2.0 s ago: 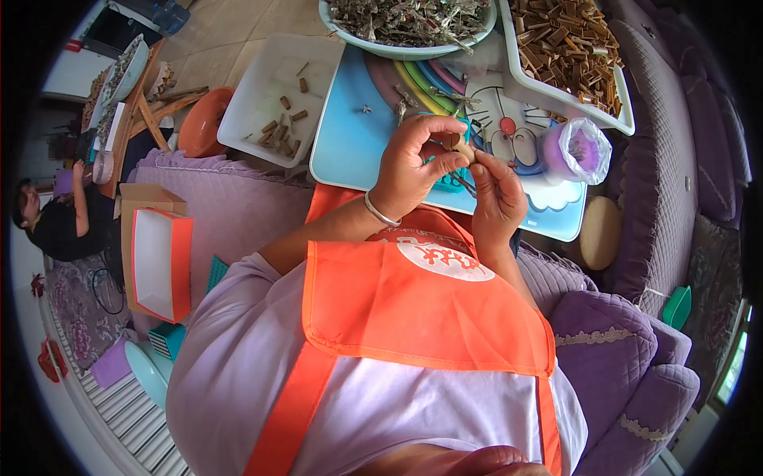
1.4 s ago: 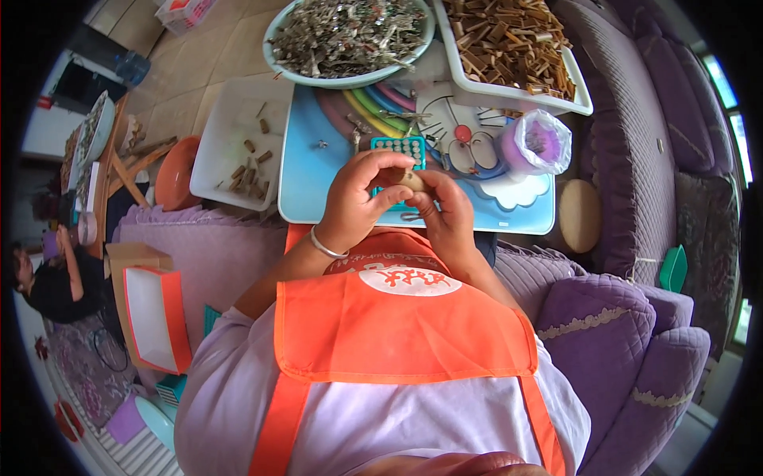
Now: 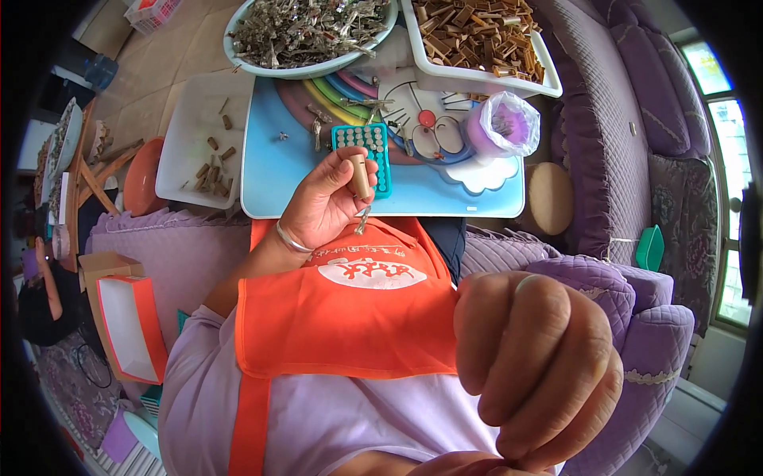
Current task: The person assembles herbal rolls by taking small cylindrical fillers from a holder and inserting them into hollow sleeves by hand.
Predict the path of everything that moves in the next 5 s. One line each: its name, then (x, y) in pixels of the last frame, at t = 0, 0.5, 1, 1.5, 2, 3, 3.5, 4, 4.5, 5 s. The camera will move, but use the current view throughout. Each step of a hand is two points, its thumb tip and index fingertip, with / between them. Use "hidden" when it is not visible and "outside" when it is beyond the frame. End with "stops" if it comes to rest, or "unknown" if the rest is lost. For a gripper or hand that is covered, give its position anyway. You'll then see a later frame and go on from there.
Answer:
brown tube casing with clasp: (359, 176) (363, 187) (365, 184) (361, 185) (371, 197) (361, 207) (361, 205) hidden hidden hidden
small silver end cap: hidden (401, 159) (379, 168) (376, 167) (380, 178) hidden hidden hidden hidden hidden
left hand: (343, 160)/(362, 151) (346, 168)/(366, 158) (354, 159)/(378, 155) (347, 166)/(375, 159) (365, 180)/(375, 174) (357, 191)/(362, 185) (350, 182)/(361, 174) (176, 176)/(187, 169) (233, 140)/(220, 131) (276, 147)/(272, 137)
right hand: (546, 462)/(535, 467) (415, 157)/(411, 155) (393, 169)/(392, 164) (384, 171)/(389, 168) (385, 187)/(391, 182) (377, 199)/(379, 191) (369, 205)/(381, 188) (446, 130)/(453, 117) (434, 190)/(413, 181) (495, 18)/(488, 10)

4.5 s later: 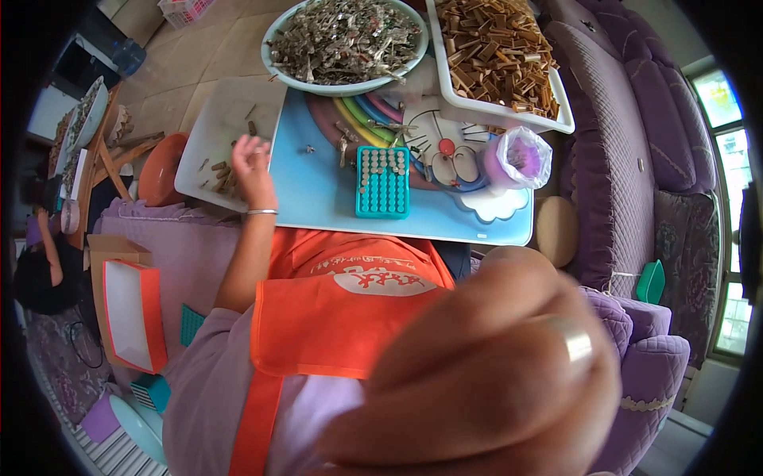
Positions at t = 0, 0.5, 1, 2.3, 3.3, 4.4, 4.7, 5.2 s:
brown hollow sleeve: hidden hidden hidden hidden (382, 209) (374, 195) (374, 201) (375, 201)
left hand: (258, 147)/(246, 138) (299, 160)/(296, 150) (305, 156)/(305, 149) (353, 236)/(361, 227) (388, 197)/(395, 190) (385, 207)/(382, 184) (385, 216)/(381, 196) (386, 219)/(377, 189)
right hand: (457, 212)/(442, 203) (515, 54)/(509, 45) (525, 47)/(526, 42) outside (395, 200)/(398, 196) (386, 209)/(392, 205) (397, 209)/(401, 203) (389, 213)/(394, 213)

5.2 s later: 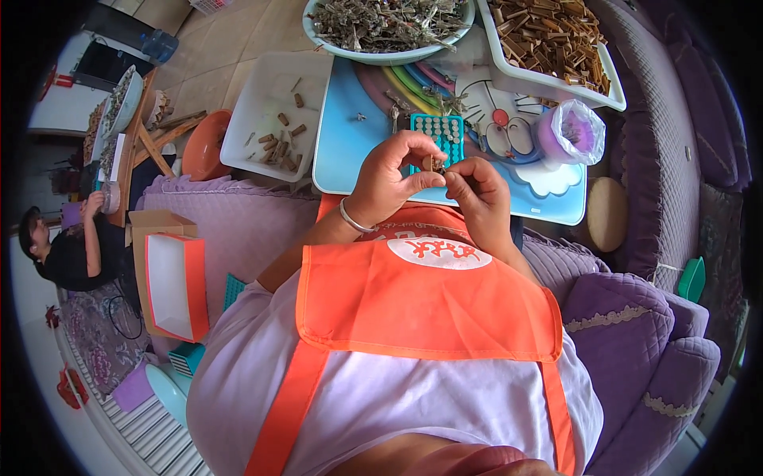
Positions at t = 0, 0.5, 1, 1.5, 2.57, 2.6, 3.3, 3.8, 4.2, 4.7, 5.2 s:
brown hollow sleeve: (432, 165) (427, 159) (427, 152) (423, 154) (422, 161) (423, 166) (420, 175) stops
metal keychain clasp: (444, 173) hidden hidden hidden hidden hidden (433, 204) (430, 195) stops
left hand: (443, 183)/(434, 153) (437, 170)/(434, 150) (425, 151)/(427, 132) (423, 151)/(420, 133) (423, 162)/(423, 144) (424, 165)/(424, 147) (421, 167)/(423, 157) (413, 161)/(414, 150) (422, 166)/(420, 156) (413, 159)/(415, 152) (413, 159)/(414, 152)
right hand: (446, 179)/(450, 179) (435, 185)/(440, 168) (441, 180)/(449, 170) (437, 183)/(442, 168) (435, 184)/(431, 169) (436, 184)/(433, 169) (458, 138)/(460, 135) (452, 143)/(456, 139) (429, 168)/(431, 162) (443, 139)/(443, 132) (430, 156)/(436, 147)

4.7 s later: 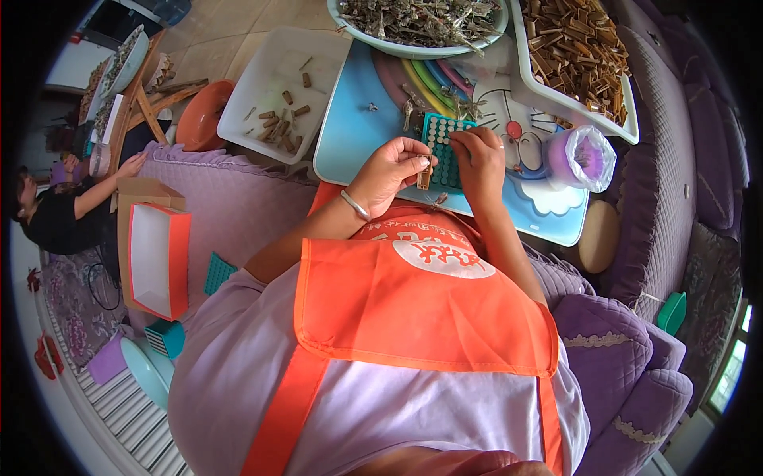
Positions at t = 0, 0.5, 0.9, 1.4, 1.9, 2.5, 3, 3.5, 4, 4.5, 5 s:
brown hollow sleeve: (424, 174) (424, 172) (425, 184) (429, 176) (429, 178) (429, 186) (441, 181) (427, 165) (456, 149) stops
metal keychain clasp: (440, 199) (438, 199) (446, 208) (444, 206) (444, 206) (451, 209) (457, 212) (457, 191) (459, 184) (461, 175) (455, 187)
brown casing cover half: hidden hidden hidden hidden hidden hidden hidden hidden (468, 134) (465, 141) (459, 154)
left hand: (422, 159)/(425, 151) (423, 158)/(424, 151) (428, 171)/(430, 164) (428, 161)/(431, 155) (428, 161)/(431, 156) (432, 174)/(434, 166) (437, 168)/(443, 162) (421, 149)/(430, 143) (447, 134)/(451, 125) (451, 144)/(446, 127) (455, 158)/(450, 129)
right hand: (455, 143)/(456, 135) (441, 158)/(448, 150) (440, 177)/(441, 171) (471, 150)/(473, 141) (462, 157)/(464, 153) (441, 182)/(445, 176) (462, 162)/(482, 145) (577, 54)/(573, 49) (478, 143)/(486, 130) (468, 161)/(479, 144) (455, 172)/(465, 150)

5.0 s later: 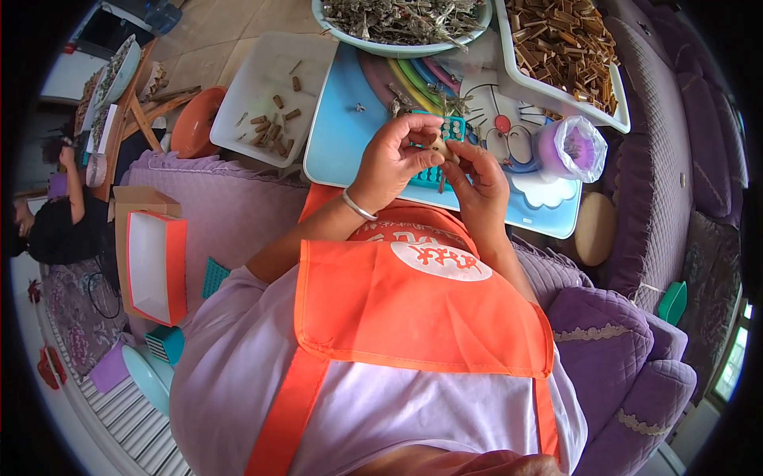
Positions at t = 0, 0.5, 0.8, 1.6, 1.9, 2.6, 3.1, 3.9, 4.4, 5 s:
brown hollow sleeve: (438, 148) (441, 169) (439, 158) (427, 166) (436, 169) (443, 164) (443, 169) (445, 178) (444, 178) (426, 173)
metal keychain clasp: (442, 182) (441, 193) (440, 199) (430, 197) hidden hidden hidden (445, 202) (442, 202) (422, 195)
brown casing cover half: (446, 150) (446, 170) hidden hidden hidden hidden hidden hidden hidden hidden
left hand: (441, 153)/(435, 125) (437, 176)/(436, 159) (426, 147)/(433, 136) (420, 151)/(433, 142) (428, 152)/(444, 146) (436, 145)/(448, 140) (440, 152)/(451, 146) (447, 160)/(453, 156) (444, 164)/(450, 159) (427, 160)/(429, 156)
right hand: (443, 168)/(451, 146) (439, 184)/(444, 166) (462, 174)/(472, 160) (578, 145)/(578, 141) (574, 153)/(577, 151) (464, 161)/(469, 151) (462, 165)/(463, 155) (463, 172)/(465, 168) (460, 174)/(463, 168) (442, 171)/(448, 163)

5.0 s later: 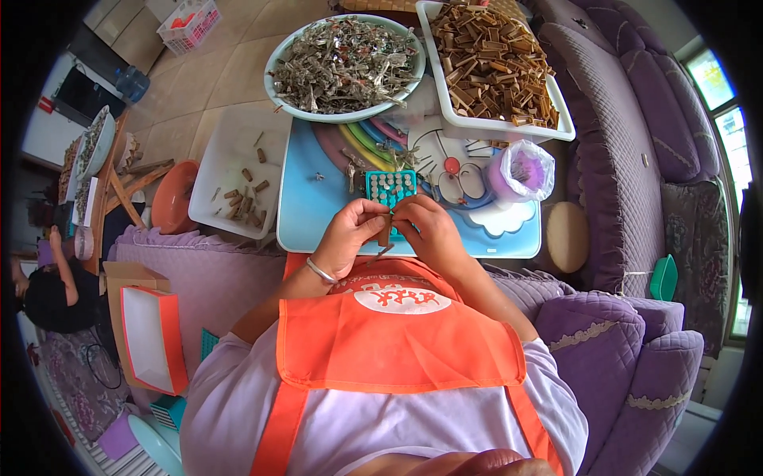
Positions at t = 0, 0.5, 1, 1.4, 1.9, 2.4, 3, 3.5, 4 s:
brown hollow sleeve: (385, 230) (236, 187) hidden hidden hidden hidden hidden hidden hidden
brown hollow sleeve: hidden hidden hidden (393, 214) (374, 209) (387, 184) (391, 204) (393, 200) (383, 204)
metal keychain clasp: hidden hidden hidden hidden hidden (428, 172) (409, 201) hidden hidden
left hand: (383, 217)/(386, 213) (216, 182)/(230, 173) (288, 163)/(272, 135) (394, 225)/(384, 210) (381, 213)/(384, 196) (397, 192)/(398, 171) (400, 200)/(405, 184) (399, 211)/(402, 183) (389, 208)/(396, 186)
right hand: (398, 225)/(402, 216) (487, 99)/(486, 85) (503, 90)/(505, 85) (406, 220)/(402, 201) (404, 132)/(410, 130) (442, 171)/(439, 176) (412, 204)/(421, 201) (406, 206)/(403, 213) (397, 222)/(397, 208)

